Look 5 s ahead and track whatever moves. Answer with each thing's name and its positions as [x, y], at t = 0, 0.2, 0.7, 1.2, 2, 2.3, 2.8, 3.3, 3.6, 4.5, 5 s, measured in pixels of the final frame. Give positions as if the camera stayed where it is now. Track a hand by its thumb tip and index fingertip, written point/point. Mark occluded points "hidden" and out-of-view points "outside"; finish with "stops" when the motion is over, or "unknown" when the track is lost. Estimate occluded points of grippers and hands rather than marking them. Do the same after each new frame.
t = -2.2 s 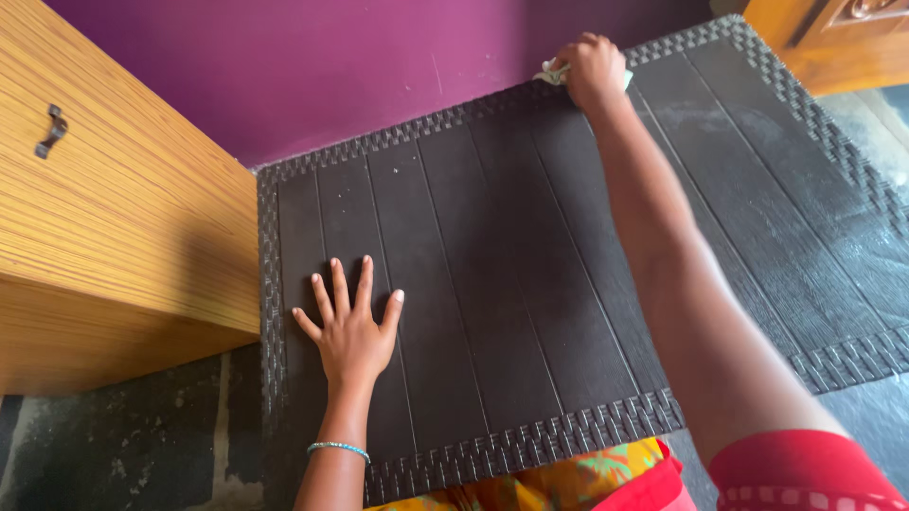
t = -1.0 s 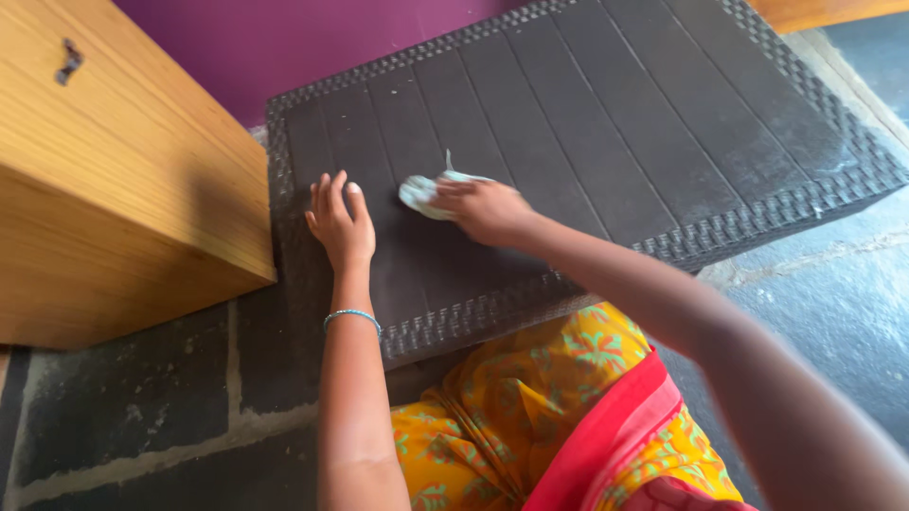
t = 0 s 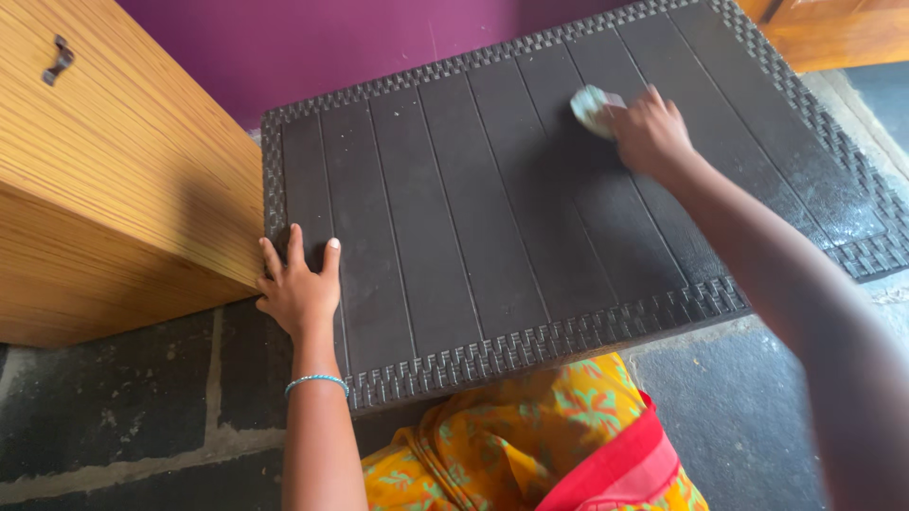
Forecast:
pale green cloth: [601, 112] [635, 180] [571, 60] [317, 165] [430, 271] [397, 282] [494, 188] [560, 152] [493, 251] [584, 119] [819, 184]
left hand: [334, 244]/[292, 225] [335, 244]/[293, 225] [330, 251]/[289, 234] [278, 245]/[234, 237] [213, 296]/[199, 279] [225, 288]/[234, 261] [243, 275]/[272, 259] [253, 269]/[262, 256] [254, 272]/[269, 260] [309, 248]/[312, 252] [556, 202]/[540, 169]
right hand: [626, 136]/[602, 114] [658, 202]/[628, 181] [568, 82]/[559, 59] [318, 187]/[296, 166] [432, 222]/[413, 197] [402, 329]/[385, 280] [507, 173]/[501, 165] [549, 105]/[538, 101] [494, 184]/[480, 172] [573, 141]/[574, 106] [810, 216]/[828, 171]

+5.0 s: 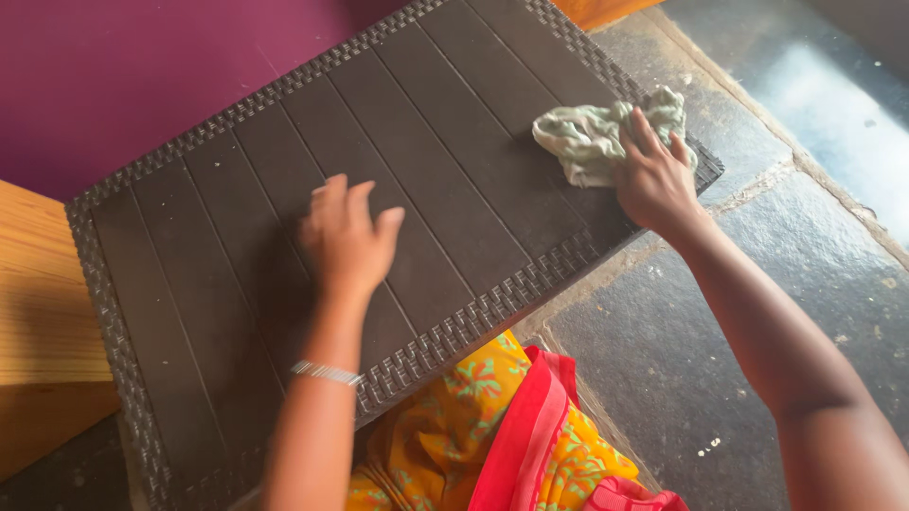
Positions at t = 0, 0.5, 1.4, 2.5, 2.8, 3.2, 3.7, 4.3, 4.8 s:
pale green cloth: [608, 139] [575, 90] [558, 84] [337, 85] outside [503, 8] [613, 105] [551, 257] [677, 165]
left hand: [389, 221]/[362, 194] [448, 202]/[422, 168] [447, 210]/[424, 174] [451, 212]/[427, 173] [451, 206]/[426, 169] [455, 206]/[430, 171] [441, 230]/[424, 207] [376, 281]/[347, 253] [378, 272]/[353, 242]
right hand: [615, 167]/[616, 124] [583, 90]/[578, 57] [559, 90]/[555, 53] [332, 109]/[320, 96] outside [506, 20]/outside [611, 113]/[608, 72] [524, 311]/[502, 272] [664, 181]/[662, 179]

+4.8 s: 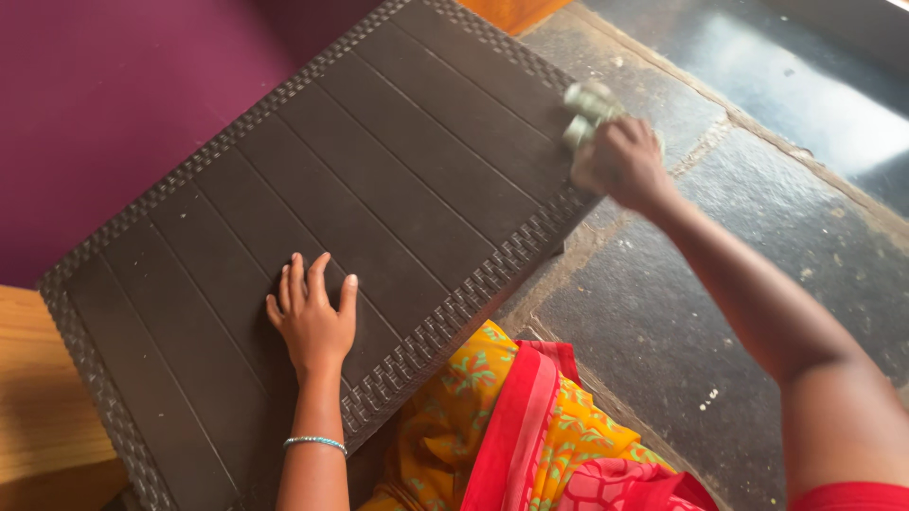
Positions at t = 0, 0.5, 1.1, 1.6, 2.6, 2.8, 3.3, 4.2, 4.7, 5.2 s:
pale green cloth: [596, 125] [514, 223] [545, 99] [328, 210] [409, 90] [448, 121] [463, 94] [441, 59] [507, 78] [533, 106]
left hand: [353, 280]/[325, 258] [351, 280]/[323, 259] [359, 292]/[330, 273] [362, 293]/[336, 272] [361, 290]/[332, 268] [360, 294]/[333, 271] [361, 294]/[334, 270] [358, 290]/[329, 268] [367, 302]/[340, 276] [365, 312]/[339, 283]
right hand: [592, 143]/[591, 142] [514, 264]/[509, 253] [528, 110]/[533, 81] [330, 231]/[305, 209] [410, 114]/[397, 98] [451, 147]/[437, 131] [457, 112]/[446, 92] [436, 82]/[426, 65] [496, 109]/[491, 80] [523, 119]/[517, 87]

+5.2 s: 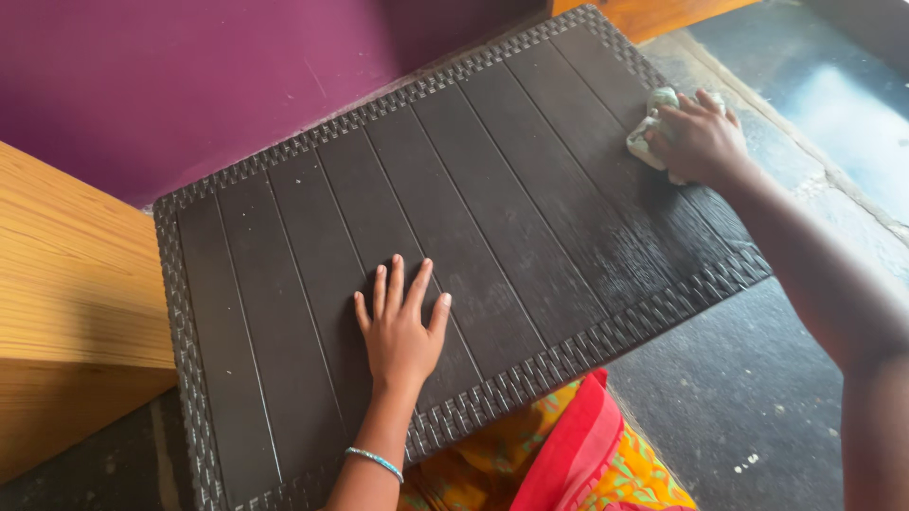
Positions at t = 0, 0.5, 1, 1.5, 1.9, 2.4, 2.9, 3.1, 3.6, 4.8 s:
pale green cloth: [668, 132] [613, 54] [333, 181] [231, 222] [223, 244] [239, 392] [208, 215] [207, 206] [234, 377] [251, 185]
left hand: [445, 297]/[426, 261] [454, 292]/[433, 258] [403, 312]/[382, 293] [203, 426]/[203, 410] [207, 424]/[211, 403] [202, 422]/[229, 405] [202, 424]/[214, 403] [203, 421]/[215, 403] [204, 420]/[218, 397] [205, 425]/[215, 418]
right hand: [652, 143]/[656, 107] [588, 54]/[593, 34] [306, 215]/[285, 197] [191, 248]/[177, 229] [177, 278]/[160, 246] [229, 431]/[184, 414] [178, 231]/[167, 235] [180, 226]/[155, 218] [233, 426]/[184, 422] [246, 196]/[220, 188]

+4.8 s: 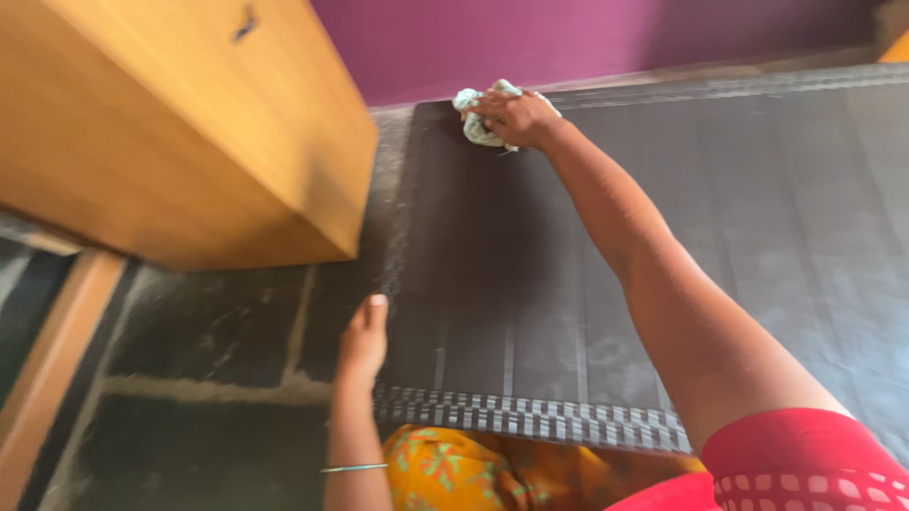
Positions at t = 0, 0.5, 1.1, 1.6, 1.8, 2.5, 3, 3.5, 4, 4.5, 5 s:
pale green cloth: [497, 115] [860, 108] outside [886, 394] [640, 395] [334, 319] [362, 413] [313, 399] [379, 404] [356, 396] [353, 339]
left hand: [376, 296]/[376, 295] [368, 294]/[363, 298] [361, 279]/[361, 279] [365, 282]/[366, 276] [360, 281]/[363, 270] [294, 305]/[325, 293] [338, 312]/[351, 305] [340, 312]/[352, 304] [343, 312]/[354, 304] [342, 311]/[354, 306] [333, 310]/[352, 307]
right hand: [489, 123]/[471, 107] [848, 116]/[840, 86] outside [839, 420]/[841, 368] [635, 447]/[596, 398] [313, 349]/[282, 320] [367, 454]/[322, 442] [304, 436]/[258, 419] [365, 442]/[321, 413] [338, 436]/[293, 416] [345, 352]/[311, 349]

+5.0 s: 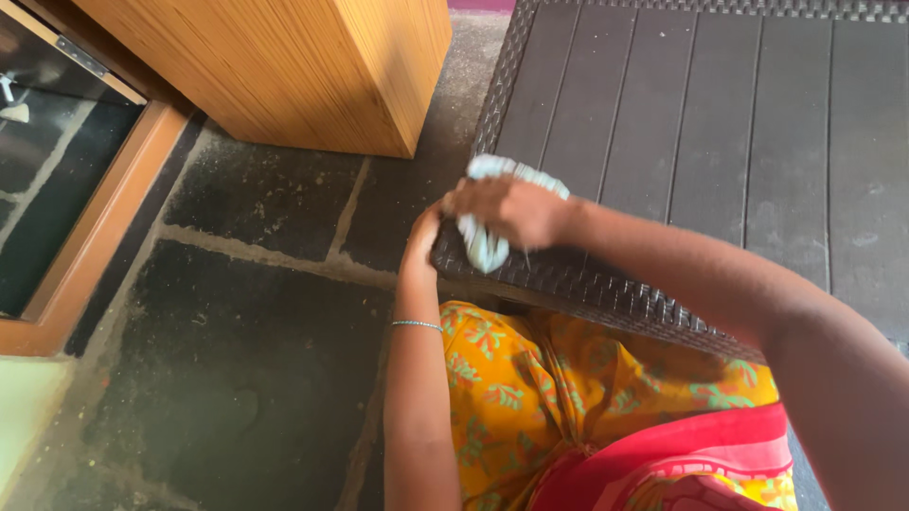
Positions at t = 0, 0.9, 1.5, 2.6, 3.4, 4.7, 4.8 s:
pale green cloth: [500, 207] [533, 57] [801, 5] [550, 111] [815, 178] outside outside
left hand: [447, 195]/[462, 198] [475, 167]/[467, 165] [469, 168]/[463, 157] [486, 152]/[476, 143] [477, 143]/[475, 129] [482, 149]/[475, 138] [481, 152]/[477, 140]
right hand: [489, 219]/[459, 208] [508, 58]/[494, 38] [781, 38]/[790, 15] [530, 133]/[529, 101] [732, 207]/[745, 178] outside outside

